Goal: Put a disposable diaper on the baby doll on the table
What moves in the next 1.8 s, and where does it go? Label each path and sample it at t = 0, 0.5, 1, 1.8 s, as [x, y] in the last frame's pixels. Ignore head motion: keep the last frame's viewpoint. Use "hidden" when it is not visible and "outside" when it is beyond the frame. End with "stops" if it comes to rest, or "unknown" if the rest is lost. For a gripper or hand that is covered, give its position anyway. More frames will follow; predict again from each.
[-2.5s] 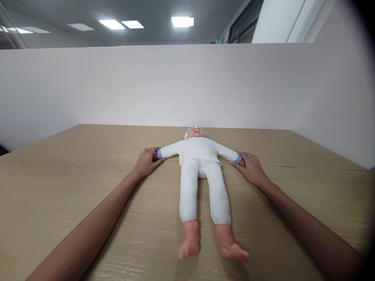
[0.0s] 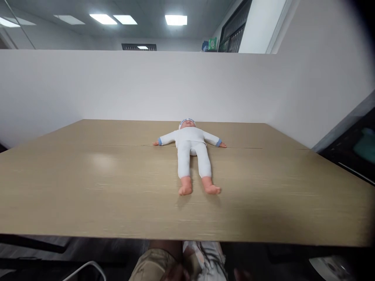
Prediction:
white disposable diaper: [204, 261] outside [212, 278] [202, 266]

